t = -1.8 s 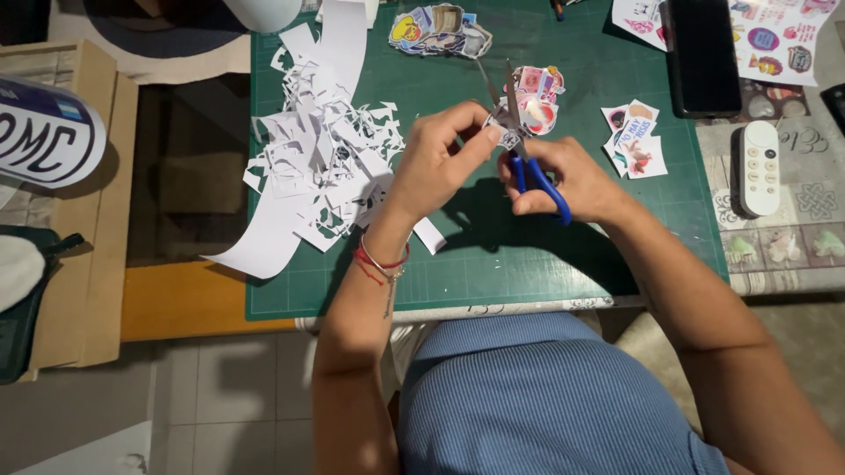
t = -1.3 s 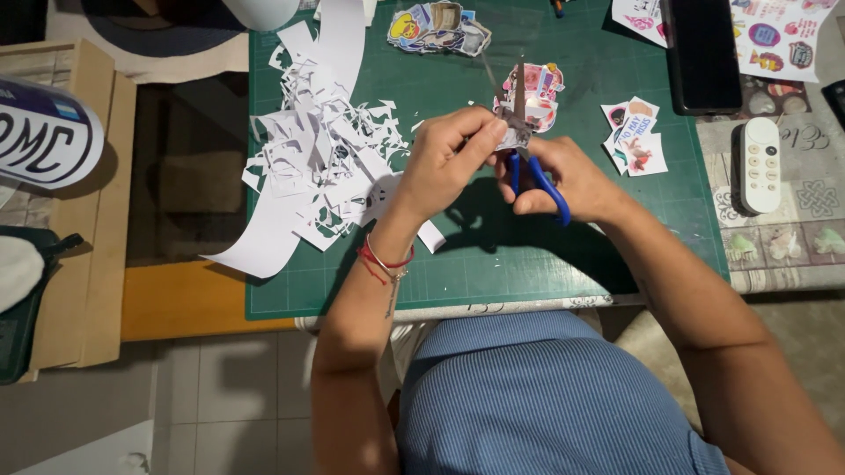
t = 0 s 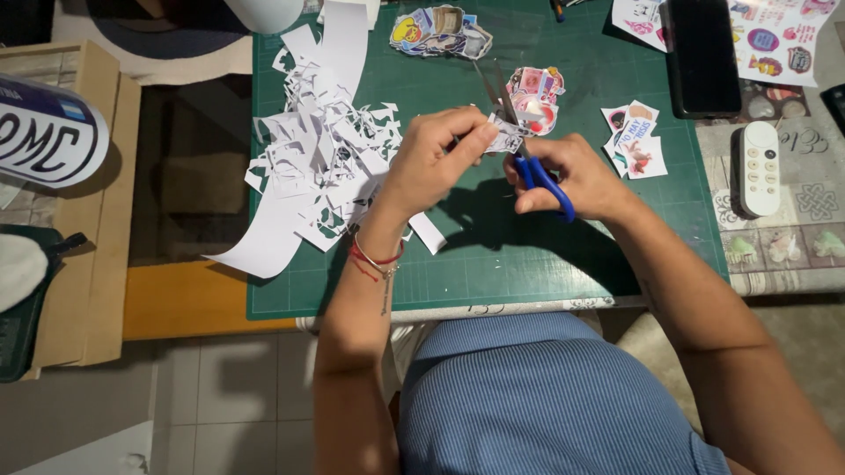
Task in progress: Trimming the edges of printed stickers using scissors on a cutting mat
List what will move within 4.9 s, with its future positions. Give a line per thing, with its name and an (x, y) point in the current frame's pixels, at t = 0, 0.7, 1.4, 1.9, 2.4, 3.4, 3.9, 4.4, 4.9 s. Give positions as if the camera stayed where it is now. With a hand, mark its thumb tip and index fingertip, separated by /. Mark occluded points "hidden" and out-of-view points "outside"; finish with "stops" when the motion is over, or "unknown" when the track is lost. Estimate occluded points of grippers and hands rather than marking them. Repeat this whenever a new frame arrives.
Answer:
small pale sticker: (503, 135) (479, 130) (464, 108) (460, 104) (461, 99) (487, 110) (494, 113) (502, 137) (502, 136)
left hand: (493, 126)/(487, 155) (473, 113)/(475, 132) (464, 101)/(473, 125) (462, 101)/(463, 122) (456, 95)/(457, 116) (483, 114)/(470, 138) (491, 115)/(481, 141) (509, 135)/(499, 157) (503, 137)/(496, 153)
right hand: (503, 213)/(515, 188) (501, 211)/(512, 186) (495, 206)/(507, 184) (500, 211)/(508, 187) (499, 213)/(512, 193) (501, 219)/(498, 186) stops

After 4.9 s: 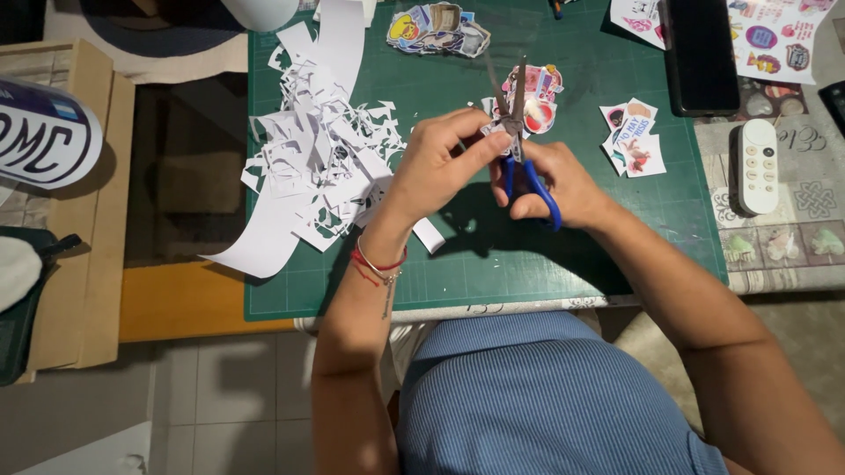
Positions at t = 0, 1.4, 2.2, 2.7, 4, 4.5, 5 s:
blue-handled scissors: (515, 145) (503, 156) (498, 167) (496, 169) (484, 165) (638, 48) (658, 27)
small pale sticker: (500, 135) (474, 134) (461, 145) (464, 150) (455, 144) (477, 78) (474, 76)
thin white paper offcut: hidden hidden hidden hidden (452, 168) (456, 140) (456, 140)
left hand: (502, 136)/(494, 152) (472, 127)/(462, 149) (463, 138)/(451, 157) (467, 149)/(465, 157) (458, 140)/(451, 163) (459, 73)/(445, 88) (679, 203)/(652, 204)
right hand: (503, 223)/(500, 182) (490, 223)/(498, 195) (497, 230)/(502, 201) (496, 232)/(490, 199) (486, 211)/(484, 209) (649, 3)/(605, 33) outside/(621, 6)

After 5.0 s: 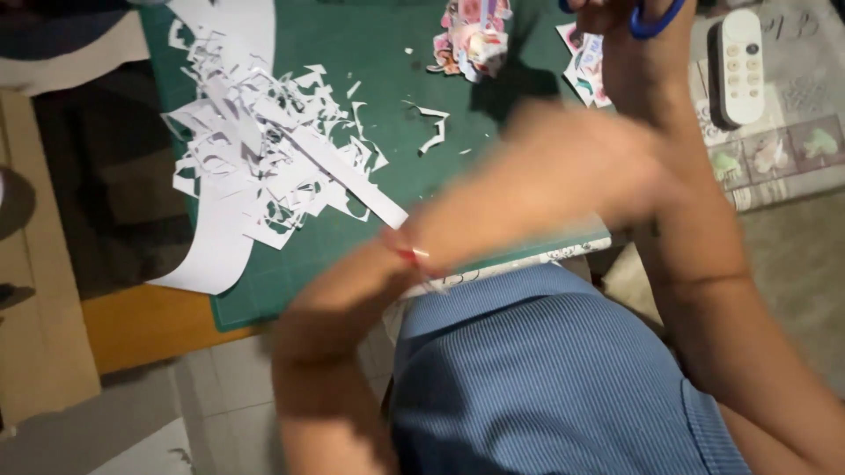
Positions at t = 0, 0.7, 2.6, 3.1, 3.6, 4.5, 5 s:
blue-handled scissors: (634, 13) (579, 68) hidden hidden hidden (620, 109) (614, 117)
white paper sticker with red-brown figure: (598, 84) (598, 84) (598, 84) (582, 79) (602, 48) (553, 107) (551, 123)
left hand: (652, 196)/(628, 197) (789, 358)/(763, 333) (476, 148)/(466, 121) (560, 105)/(569, 89) (574, 75)/(585, 56) (531, 117)/(531, 101) (541, 144)/(522, 161)
right hand: outside (537, 92)/(542, 85) unknown

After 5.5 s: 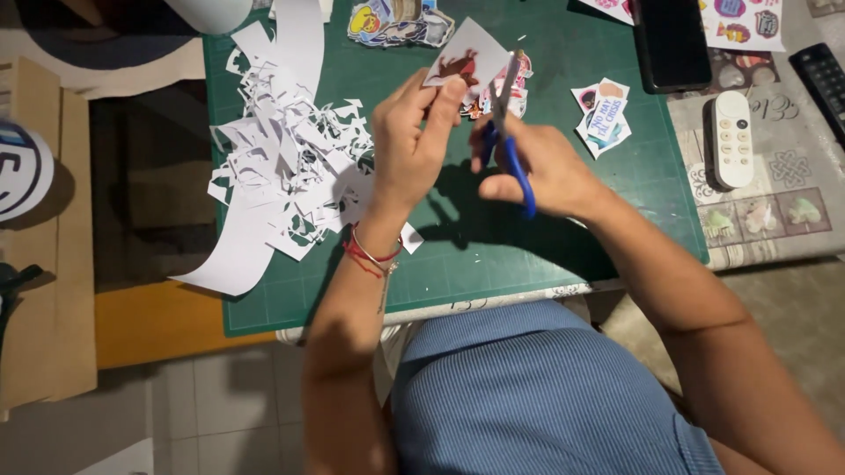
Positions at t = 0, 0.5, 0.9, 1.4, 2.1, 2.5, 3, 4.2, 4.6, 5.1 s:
blue-handled scissors: (500, 129) (499, 127) (497, 126) (498, 130) (496, 133) (496, 133) (502, 131) (511, 126) (512, 125) (518, 134)
white paper sticker with red-brown figure: (465, 63) (476, 72) (470, 69) (466, 68) (462, 74) (471, 78) (485, 84) (479, 88) (479, 91) (499, 107)
left hand: (456, 87)/(460, 108) (468, 93)/(475, 114) (466, 93)/(471, 118) (462, 93)/(463, 122) (456, 94)/(445, 131) (461, 96)/(450, 126) (475, 105)/(469, 130) (486, 106)/(477, 143) (484, 114)/(475, 135) (478, 102)/(475, 122)
right hand: (482, 189)/(477, 145) (484, 193)/(467, 135) (481, 194)/(471, 143) (478, 196)/(489, 165) (487, 203)/(497, 172) (488, 206)/(491, 169) (492, 205)/(491, 166) (489, 205)/(497, 169) (498, 200)/(508, 167) (511, 202)/(493, 156)

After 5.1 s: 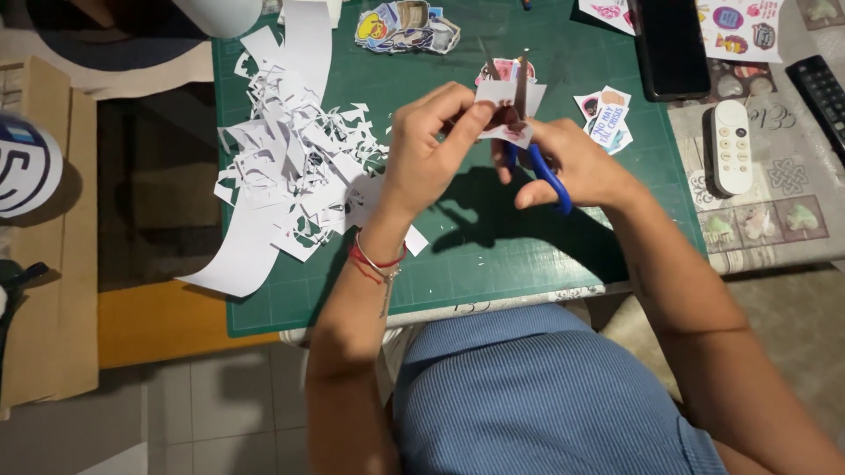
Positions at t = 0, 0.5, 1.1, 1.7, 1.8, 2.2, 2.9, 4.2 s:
white paper sticker with red-brown figure: (507, 112) (510, 110) (506, 105) (508, 92) (499, 92) (480, 98) (487, 101) (476, 105)
left hand: (486, 108)/(482, 128) (490, 105)/(476, 135) (486, 101)/(482, 129) (490, 108)/(489, 128) (478, 100)/(491, 114) (464, 89)/(470, 96) (472, 95)/(478, 101) (466, 93)/(467, 118)
right hand: (516, 206)/(498, 161) (521, 207)/(503, 166) (501, 210)/(504, 174) (508, 188)/(511, 158) (504, 191)/(509, 162) (495, 200)/(492, 165) (495, 197)/(489, 159) (508, 208)/(512, 176)

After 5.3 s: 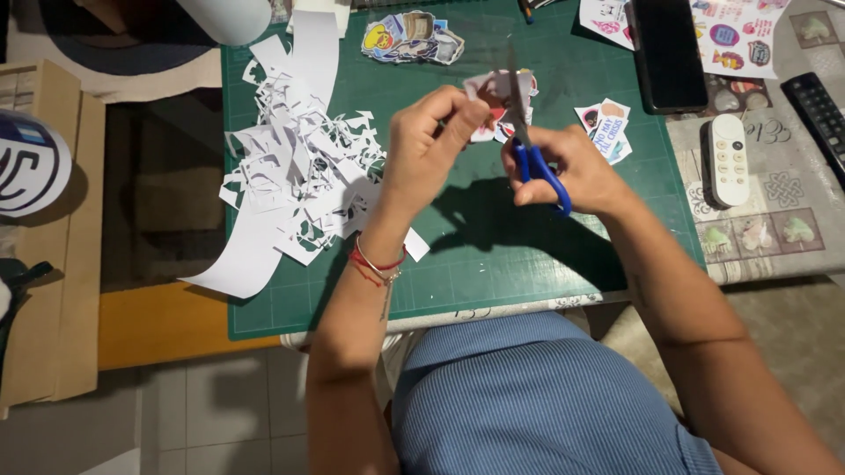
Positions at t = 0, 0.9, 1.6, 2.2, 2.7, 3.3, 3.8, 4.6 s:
blue-handled scissors: (522, 139) (514, 143) (512, 148) (509, 155) (510, 147) (506, 152) (506, 148) (519, 142)
left hand: (484, 111)/(476, 134) (472, 103)/(470, 116) (466, 104)/(464, 120) (466, 103)/(461, 122) (465, 102)/(469, 125) (469, 113)/(472, 123) (471, 109)/(468, 127) (490, 118)/(488, 141)
right hand: (511, 204)/(514, 177) (503, 209)/(499, 173) (502, 211)/(506, 181) (510, 217)/(509, 191) (508, 211)/(503, 185) (506, 221)/(497, 185) (503, 216)/(500, 184) (521, 211)/(500, 174)

